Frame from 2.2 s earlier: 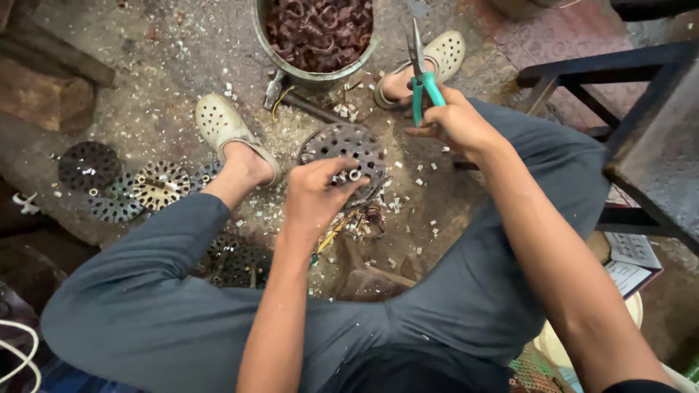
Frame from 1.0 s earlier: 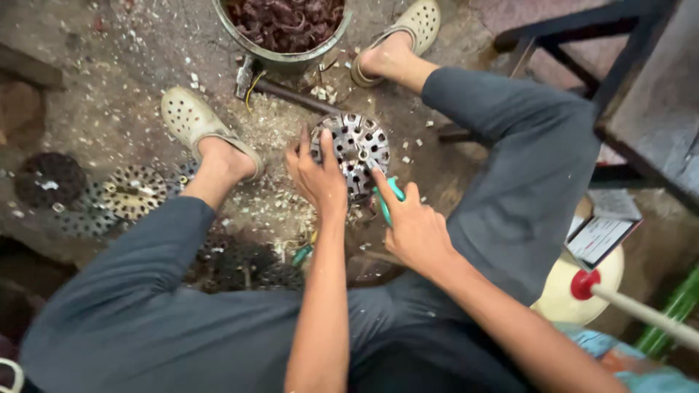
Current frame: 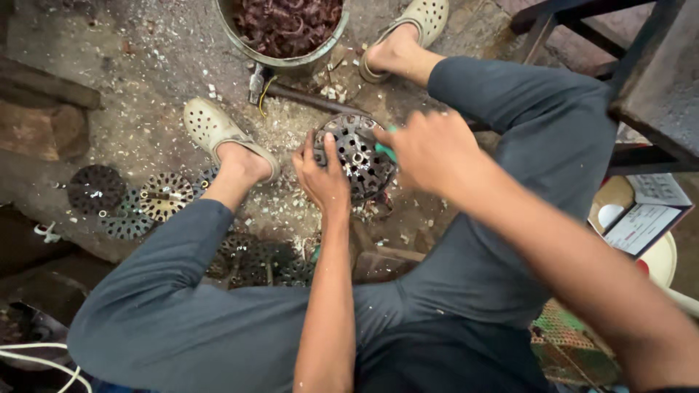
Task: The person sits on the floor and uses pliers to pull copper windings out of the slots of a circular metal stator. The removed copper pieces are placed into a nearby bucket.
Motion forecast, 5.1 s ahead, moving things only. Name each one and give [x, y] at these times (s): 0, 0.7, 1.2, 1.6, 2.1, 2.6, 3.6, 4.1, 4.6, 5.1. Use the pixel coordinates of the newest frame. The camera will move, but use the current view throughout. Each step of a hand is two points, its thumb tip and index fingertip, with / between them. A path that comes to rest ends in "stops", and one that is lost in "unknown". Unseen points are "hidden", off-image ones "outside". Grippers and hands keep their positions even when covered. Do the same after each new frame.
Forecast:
teal-handled needle-nose pliers: [382, 145] [423, 146] [379, 142] [360, 128] [364, 147] [383, 131] [435, 127] [428, 136] [421, 141] [403, 144]
round slotted metal stator: [354, 156] [353, 159] [347, 149] [345, 149] [347, 145] [352, 145] [339, 147] [359, 143] [363, 140] [371, 144]
left hand: [328, 136]/[310, 129] [332, 133]/[313, 127] [316, 140]/[296, 134] [319, 140]/[301, 133] [318, 142]/[298, 137] [322, 134]/[304, 125] [340, 148]/[334, 134] [372, 148]/[359, 142] [380, 143]/[368, 131] [341, 145]/[328, 126]
right hand: [400, 159]/[386, 132] [449, 181]/[408, 141] [414, 165]/[364, 139] [386, 159]/[349, 127] [396, 173]/[363, 133] [422, 146]/[381, 115] [429, 161]/[441, 132] [426, 169]/[435, 134] [423, 173]/[429, 135] [422, 172]/[393, 129]

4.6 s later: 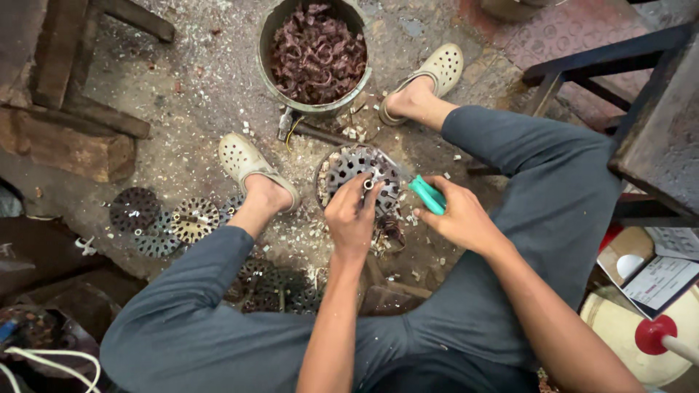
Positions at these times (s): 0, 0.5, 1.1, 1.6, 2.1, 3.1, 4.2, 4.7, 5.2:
teal-handled needle-nose pliers: [417, 184] [399, 186] [390, 195] [387, 186] [397, 167] hidden [375, 180] [369, 182] [386, 208]
round slotted metal stator: [363, 181] [371, 185] [370, 192] [365, 186] [372, 189] [368, 178] [379, 176] [384, 183] [385, 180]
left hand: [378, 184]/[367, 174] [344, 184]/[334, 167] [335, 162]/[325, 154] [331, 159]/[323, 153] [331, 164]/[321, 156] [336, 159]/[329, 152] [353, 165]/[325, 154] [355, 173]/[327, 170] [350, 180]/[326, 184]
right hand: [418, 213]/[425, 180] [415, 212]/[390, 173] [405, 226]/[380, 179] [404, 216]/[383, 171] [422, 204]/[391, 157] [364, 184]/[362, 179] [334, 208]/[356, 179] [360, 198]/[378, 178] [392, 239]/[394, 194]

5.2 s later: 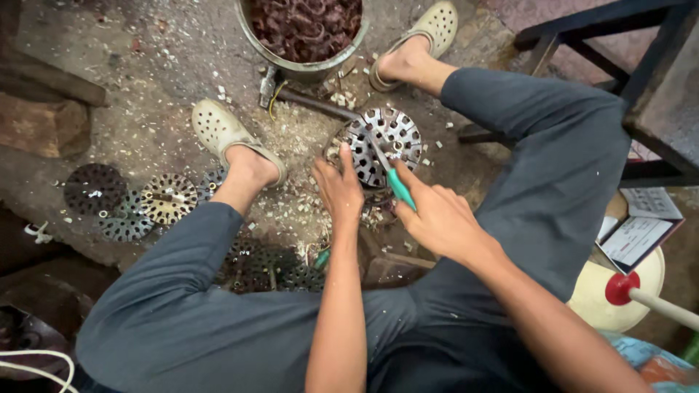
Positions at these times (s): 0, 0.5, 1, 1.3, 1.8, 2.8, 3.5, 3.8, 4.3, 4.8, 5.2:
teal-handled needle-nose pliers: [391, 174] [370, 162] [385, 168] [373, 161] [378, 175] [369, 169] [368, 169] [388, 174] [412, 214] [447, 206] [446, 199]
round slotted metal stator: [381, 146] [379, 148] [382, 145] [379, 142] [375, 139] [374, 144] [375, 142] [377, 147] [378, 154] [373, 158] [365, 167]
left hand: [345, 147]/[316, 154] [346, 152]/[318, 156] [346, 151]/[317, 151] [343, 150]/[316, 150] [340, 149]/[312, 153] [341, 157]/[317, 166] [339, 155]/[325, 163] [340, 161]/[324, 161] [348, 167]/[321, 145] [385, 161]/[375, 144] [381, 175]/[361, 177]
right hand: [399, 207]/[398, 158] [376, 187]/[383, 164] [398, 198]/[392, 171] [382, 178]/[374, 178] [391, 205]/[378, 187] [384, 195]/[368, 185] [383, 198]/[366, 185] [403, 208]/[395, 181] [435, 247]/[415, 230] [463, 250]/[441, 231] [461, 240]/[436, 208]

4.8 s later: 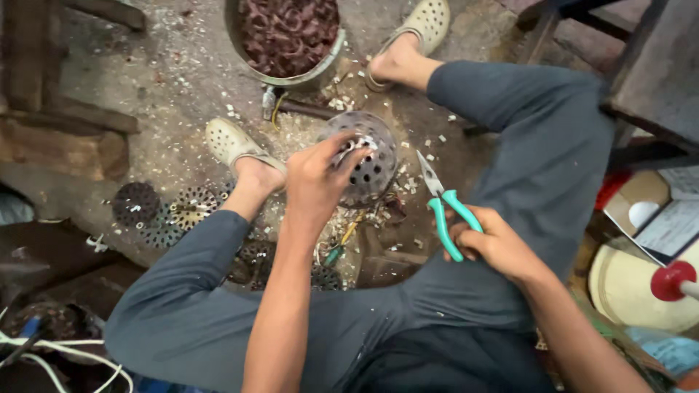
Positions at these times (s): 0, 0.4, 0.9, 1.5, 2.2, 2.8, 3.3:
teal-handled needle-nose pliers: [441, 199] [438, 191] [409, 188] [415, 188] [387, 182] [388, 181] [392, 190]
round slotted metal stator: [356, 156] [353, 165] [359, 171] [362, 180] [364, 171] [357, 167] [356, 166]
left hand: [364, 159]/[352, 143] [366, 172]/[345, 175] [339, 177]/[322, 156] [338, 147]/[338, 143] [348, 150]/[329, 141] [339, 144]/[321, 142] [325, 152]/[319, 145]
right hand: [459, 243]/[437, 225] [455, 233]/[430, 201] [423, 228]/[410, 175] [417, 227]/[416, 172] [395, 224]/[384, 168] [395, 220]/[385, 165] [412, 219]/[386, 164]

